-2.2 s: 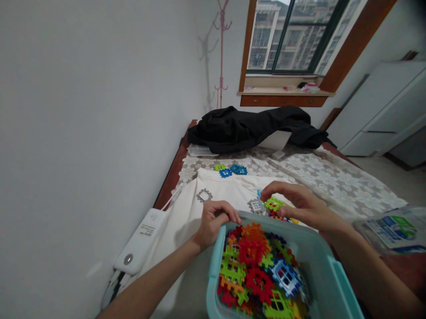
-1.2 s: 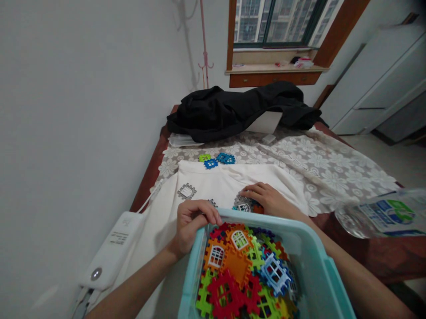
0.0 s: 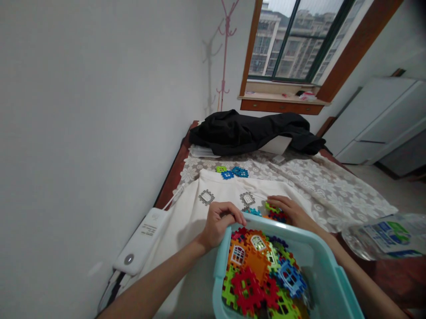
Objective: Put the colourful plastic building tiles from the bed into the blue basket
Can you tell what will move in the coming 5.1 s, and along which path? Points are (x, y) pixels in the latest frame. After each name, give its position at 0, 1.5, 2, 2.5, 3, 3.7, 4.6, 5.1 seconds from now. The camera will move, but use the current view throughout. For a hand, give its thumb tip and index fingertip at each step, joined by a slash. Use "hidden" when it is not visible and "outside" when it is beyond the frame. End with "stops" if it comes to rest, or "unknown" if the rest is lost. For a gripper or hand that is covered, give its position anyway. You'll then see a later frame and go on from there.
light blue plastic basket: (281, 273) (282, 273) (285, 278) (284, 280) (274, 284) (271, 285) stops
bunch of red and green tiles: (274, 212) (280, 212) (313, 202) (269, 267) (254, 283) stops
bunch of purple, orange, red and blue tiles: hidden hidden hidden hidden (282, 226) (268, 224) (271, 225) (273, 225)
left hand: (237, 220)/(240, 226) (238, 220)/(241, 226) (238, 219)/(240, 225) (243, 225)/(250, 219) (233, 234)/(259, 225) (232, 238)/(260, 232) stops
right hand: (274, 224)/(266, 204) (273, 213)/(273, 211) (303, 196)/(306, 194) (315, 318)/(269, 253) (325, 236)/(311, 228) (270, 241)/(266, 212) (276, 233)/(268, 213) (278, 233)/(267, 212)

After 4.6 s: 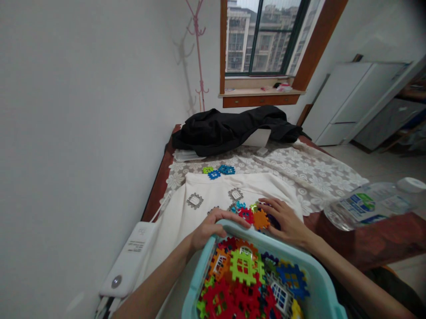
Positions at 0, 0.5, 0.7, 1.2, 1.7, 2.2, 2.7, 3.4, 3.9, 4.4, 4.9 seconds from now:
bunch of purple, orange, red and blue tiles: (260, 218) (261, 217) (264, 216) (278, 219) (281, 225) (257, 219) (258, 216) (253, 215) (250, 215) (273, 259) (262, 282)
right hand: (266, 224)/(256, 207) (268, 224)/(256, 206) (271, 218)/(260, 204) (280, 220)/(272, 205) (276, 226)/(274, 223) (256, 226)/(250, 215) (259, 223)/(256, 210) (240, 221)/(232, 211) (241, 220)/(237, 209) (270, 291)/(243, 253) (313, 226)/(269, 219)

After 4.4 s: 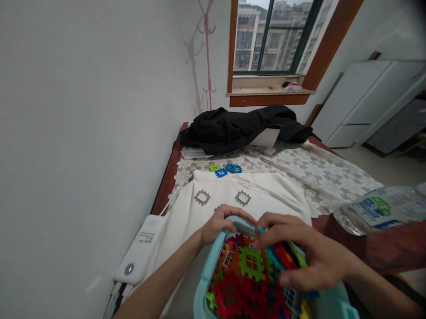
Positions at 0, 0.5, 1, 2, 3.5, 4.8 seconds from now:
light blue plastic basket: (270, 276) (269, 275) (263, 273) (259, 284) (265, 257) (261, 254)
bunch of purple, orange, red and blue tiles: (283, 256) (268, 267) stops
bunch of grey, blue and green tiles: hidden (244, 197) (245, 203) (261, 232) (234, 169) (217, 168)
left hand: (234, 233)/(254, 223) (235, 236)/(259, 223) (240, 242)/(258, 237) (246, 254)/(266, 249) (234, 231)/(249, 222) (234, 232)/(249, 222)
right hand: (281, 285)/(253, 248) (327, 225)/(281, 216) (247, 210)/(237, 201) (258, 239)/(247, 228) (230, 172)/(231, 166) (214, 172)/(214, 165)

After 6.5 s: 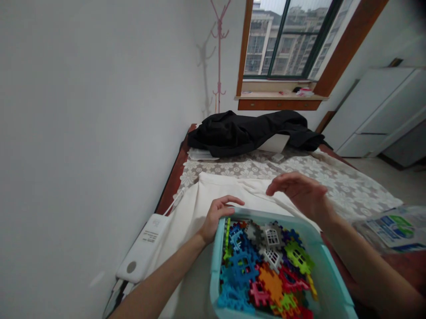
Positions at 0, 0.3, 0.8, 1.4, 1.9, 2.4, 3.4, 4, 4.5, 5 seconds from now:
light blue plastic basket: (276, 269) (278, 267) (273, 258) stops
left hand: (237, 212)/(242, 206) (236, 210)/(239, 207) (234, 194)/(235, 198) (251, 182)/(248, 185) (251, 183)/(249, 185) (251, 182)/(249, 188) (250, 185)/(254, 185) (248, 187)/(253, 185) (250, 182)/(252, 184) (251, 182)/(252, 184)
right hand: (322, 189)/(278, 183) (279, 191)/(269, 197) (253, 210)/(246, 201) (246, 193)/(246, 189) (249, 193)/(250, 193) (253, 191)/(255, 197) (253, 186)/(251, 189) (252, 185)/(253, 189) (251, 185)/(250, 186) (252, 184)/(251, 185)

